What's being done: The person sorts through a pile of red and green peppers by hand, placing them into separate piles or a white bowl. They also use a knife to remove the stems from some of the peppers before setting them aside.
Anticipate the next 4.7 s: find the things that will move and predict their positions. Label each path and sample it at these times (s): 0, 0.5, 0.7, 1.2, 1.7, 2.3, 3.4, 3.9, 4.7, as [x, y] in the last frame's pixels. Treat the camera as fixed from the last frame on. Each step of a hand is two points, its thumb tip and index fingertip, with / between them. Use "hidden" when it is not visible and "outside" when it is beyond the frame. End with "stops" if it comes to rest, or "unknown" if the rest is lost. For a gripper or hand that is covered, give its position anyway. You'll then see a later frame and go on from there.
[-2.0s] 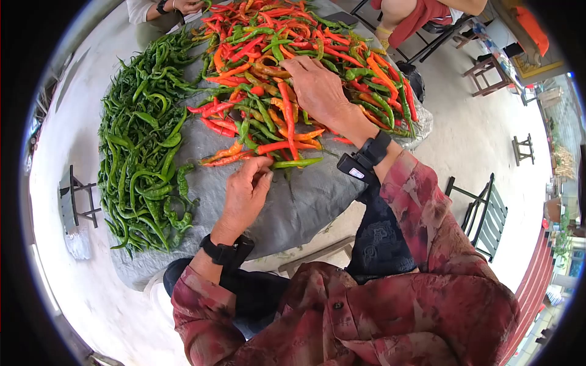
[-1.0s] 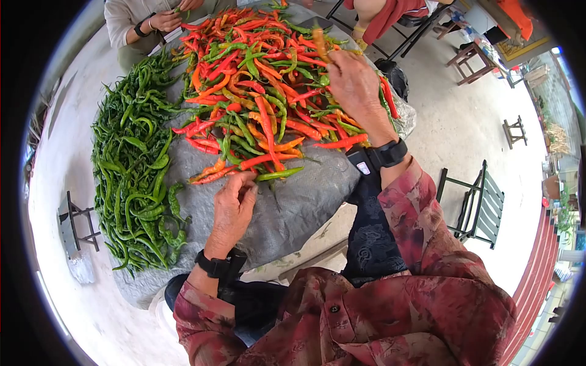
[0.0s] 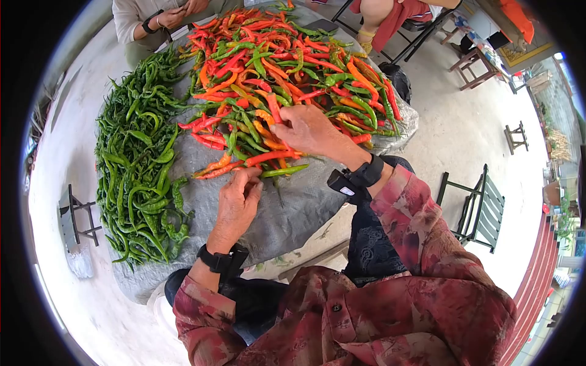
long red pepper: [277, 115] [358, 72] [347, 93] [355, 97] [362, 102] hidden hidden hidden hidden
curved green pepper: hidden hidden hidden hidden [304, 107] [353, 97] stops
handful of red and orange peppers: hidden hidden hidden hidden hidden [295, 122] [268, 118] [262, 158] [275, 160]
left hand: [258, 186]/[257, 172] [258, 185]/[257, 172] [258, 184]/[258, 171] [259, 185]/[258, 172] [258, 187]/[258, 173] [259, 185]/[258, 172] [259, 185]/[259, 173] [264, 190]/[264, 181] [266, 190]/[266, 182]
right hand: [275, 127]/[287, 125] [359, 85]/[366, 89] [350, 89]/[350, 95] [345, 86]/[352, 80] [309, 118]/[317, 112] [380, 75]/[381, 67] [271, 129]/[267, 102] [271, 163]/[259, 136] [305, 126]/[300, 109]

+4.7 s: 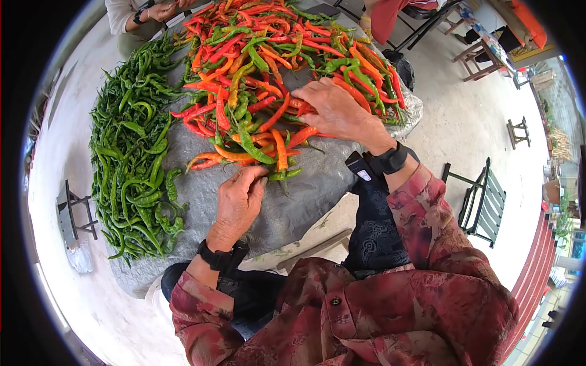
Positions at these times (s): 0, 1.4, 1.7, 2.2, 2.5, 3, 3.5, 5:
slim red pepper: hidden [349, 77] [333, 75] [330, 76] [330, 76] hidden hidden hidden
handful of mixed peppers: hidden hidden [309, 107] [340, 109] [339, 108] [336, 98] [340, 105] [340, 105]
right hand: [304, 112]/[299, 95] [334, 66]/[344, 47] [312, 69]/[321, 39] [288, 120]/[289, 95] [287, 122]/[284, 98] [340, 85]/[332, 71] [364, 95]/[359, 84] [290, 146]/[288, 136]

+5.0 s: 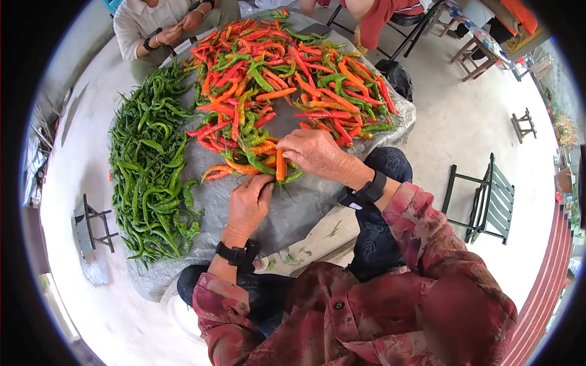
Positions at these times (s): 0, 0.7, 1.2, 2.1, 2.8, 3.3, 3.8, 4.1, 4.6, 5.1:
long orange pepper: hidden hidden hidden [289, 137] [352, 103] [358, 66] [369, 80] stops
small yellow-orange pepper: hidden hidden hidden hidden hidden [310, 125] [290, 134] [278, 119] [335, 82] [335, 82]
left hand: [271, 187]/[271, 180] [294, 198]/[293, 183] [300, 154]/[302, 141] [258, 118]/[252, 113] [318, 135]/[304, 121] [312, 150]/[313, 138] [296, 154]/[287, 137] [286, 135]/[278, 133] [331, 115]/[320, 98] [293, 174]/[287, 164]
right hand: [289, 154]/[286, 146] [303, 163]/[306, 151] [335, 142]/[342, 138] [332, 147]/[328, 134] [362, 127]/[356, 136] [369, 86]/[376, 69] [373, 96]/[370, 91] [371, 100]/[369, 96] [370, 99]/[370, 94] [360, 104]/[358, 101]

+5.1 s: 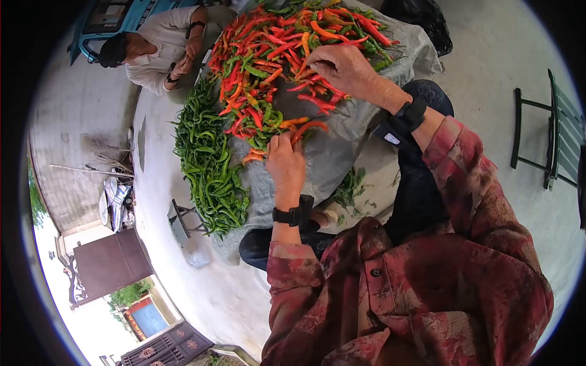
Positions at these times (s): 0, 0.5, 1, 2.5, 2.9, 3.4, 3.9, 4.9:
curved orange-red pepper: [309, 127] [291, 60] [341, 44] stops
curved light green pepper: hidden hidden hidden [283, 115] [300, 93] [333, 94] stops
left hand: [297, 142]/[290, 136] [289, 77]/[281, 70] [294, 119]/[292, 111] [288, 119]/[278, 109] [294, 112]/[287, 101] [293, 131]/[289, 116] [279, 137]/[274, 129] [279, 140]/[276, 132]
right hand: [314, 62]/[313, 59] [327, 134]/[327, 129] [329, 133]/[327, 129] [329, 135]/[329, 132] [330, 138]/[330, 133] [330, 133]/[330, 130] [327, 136]/[325, 132] [329, 137]/[325, 132]

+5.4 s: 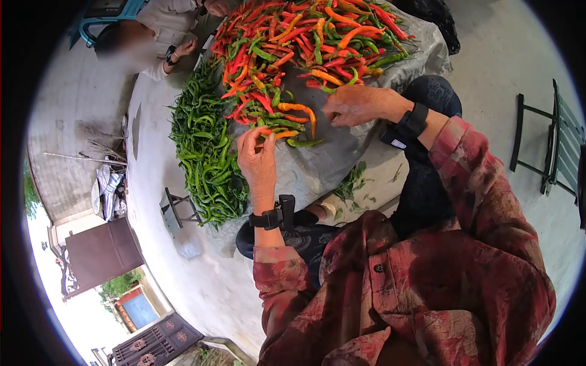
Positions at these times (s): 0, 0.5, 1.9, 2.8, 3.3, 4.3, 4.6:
orange-red pepper: [263, 133] [229, 142] [298, 31] [325, 18] stops
bent red pepper: hidden hidden hidden [276, 115] [267, 125] [277, 125] [279, 98]
left hand: [271, 136]/[263, 128] [228, 142]/[224, 134] [297, 36]/[300, 31] [285, 115]/[272, 104] [280, 151]/[275, 144] [271, 130]/[265, 129] [271, 138]/[265, 134]
right hand: [337, 122]/[334, 120] [320, 127]/[321, 122] [342, 24]/[340, 45] [314, 138]/[314, 135] [318, 135]/[317, 133] [290, 127]/[304, 133] [299, 102]/[310, 108]

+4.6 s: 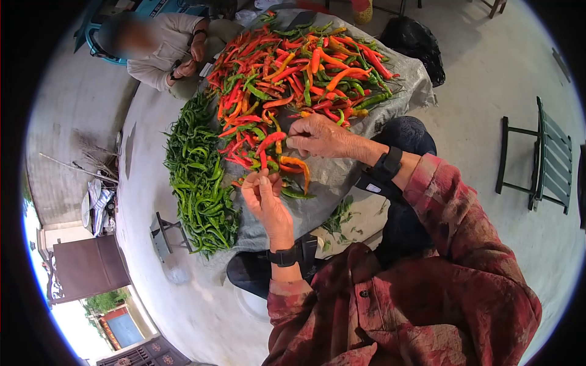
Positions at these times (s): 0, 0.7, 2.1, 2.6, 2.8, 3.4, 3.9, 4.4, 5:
short red pepper: [264, 160] [261, 158] [294, 81] hidden hidden hidden hidden hidden hidden
light green pepper: hidden hidden [260, 177] [256, 195] [259, 197] [285, 68] [283, 84] stops
short green pepper: hidden hidden hidden hidden hidden hidden [271, 171] [258, 167] [270, 160]
left hand: [262, 177]/[257, 173] [263, 171]/[256, 171] [264, 190]/[263, 186] [224, 200]/[227, 192] [229, 195]/[231, 188] [277, 181]/[266, 174] [285, 180]/[272, 171] [257, 183]/[253, 177] [281, 177]/[273, 172]
right hand: [289, 145]/[299, 150] [287, 160]/[292, 161] [301, 75]/[289, 79] [276, 188]/[271, 179] [278, 202]/[280, 194] [296, 82]/[293, 94] [285, 159]/[284, 158] [285, 173]/[283, 172] [279, 173]/[283, 166]

